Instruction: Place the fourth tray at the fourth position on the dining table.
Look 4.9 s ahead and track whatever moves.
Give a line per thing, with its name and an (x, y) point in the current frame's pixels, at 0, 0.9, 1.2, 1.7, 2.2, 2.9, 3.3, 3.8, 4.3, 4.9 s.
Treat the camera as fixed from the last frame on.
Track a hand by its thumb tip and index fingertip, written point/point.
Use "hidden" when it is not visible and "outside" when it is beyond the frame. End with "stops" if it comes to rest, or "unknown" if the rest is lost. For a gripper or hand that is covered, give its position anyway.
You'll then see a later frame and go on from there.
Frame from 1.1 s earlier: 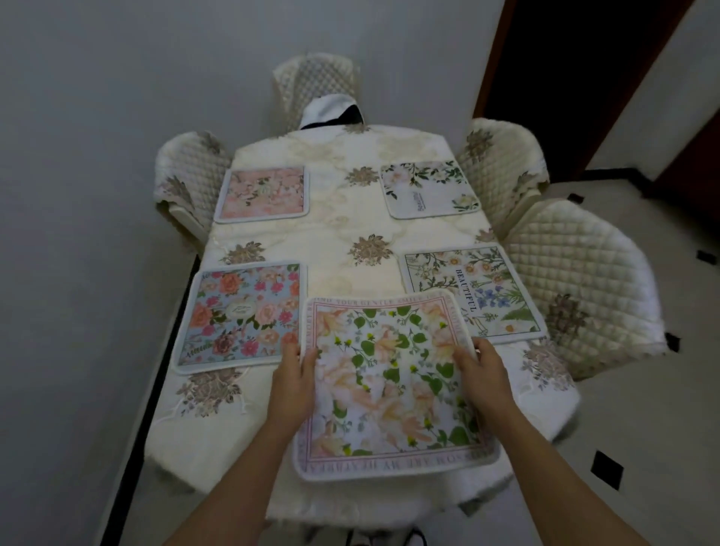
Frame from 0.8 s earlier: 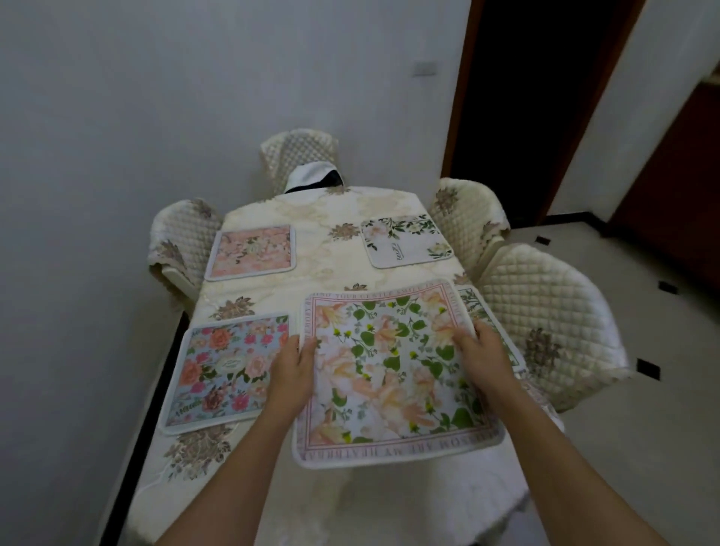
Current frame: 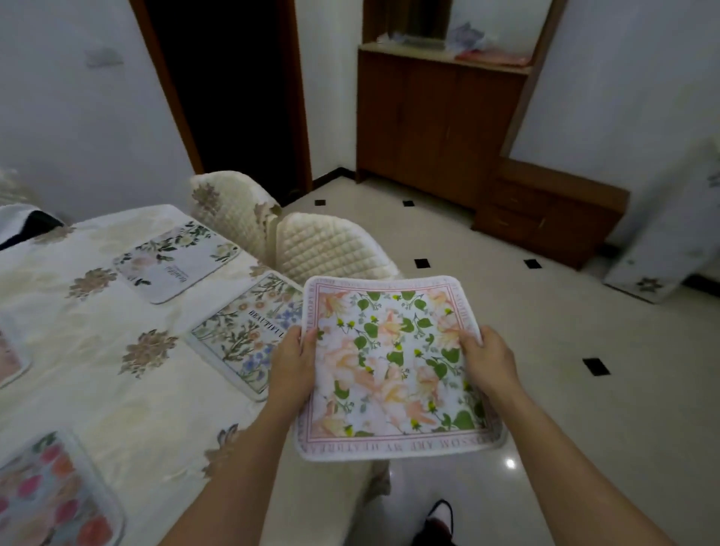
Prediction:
square pink-bordered tray with peach flowers and green leaves: (394, 362) (493, 269) (488, 250) (452, 216) (402, 185) (341, 153) (313, 143) (259, 145) (200, 143) (132, 159)
left hand: (313, 329)/(316, 344) (444, 236)/(444, 246) (446, 219)/(444, 227) (416, 193)/(417, 200) (368, 168)/(371, 174) (312, 143)/(315, 148) (287, 135)/(289, 139) (233, 139)/(237, 143) (172, 139)/(176, 145) (110, 160)/(120, 165)
right hand: (466, 331)/(465, 338) (551, 247)/(547, 254) (536, 227)/(533, 234) (487, 194)/(485, 198) (428, 164)/(427, 169) (355, 134)/(356, 139) (323, 126)/(325, 130) (267, 128)/(269, 132) (201, 124)/(204, 129) (121, 142)/(124, 147)

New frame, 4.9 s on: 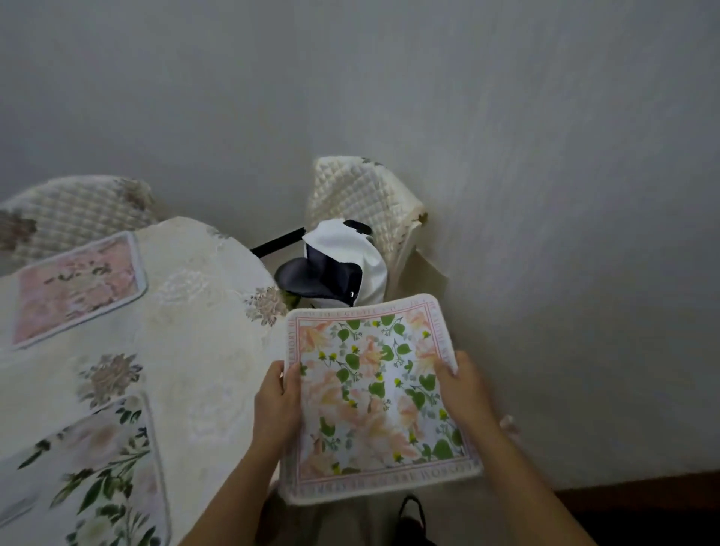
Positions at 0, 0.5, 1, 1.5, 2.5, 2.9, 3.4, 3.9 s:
square pink-bordered tray with peach flowers and green leaves: (374, 393) (346, 336) (285, 309) (235, 297) (216, 315) stops
left hand: (297, 365)/(301, 381) (272, 328)/(278, 345) (208, 315)/(218, 327) (161, 312)/(171, 320) (162, 326)/(148, 330) (167, 333)/(150, 337) (180, 319)/(166, 304) (179, 318)/(162, 303)
right hand: (440, 358)/(439, 364) (388, 290)/(389, 296) (322, 263)/(325, 264) (267, 252)/(271, 253) (255, 285)/(263, 284) (255, 286)/(273, 287) (248, 287)/(244, 278) (230, 299)/(233, 276)

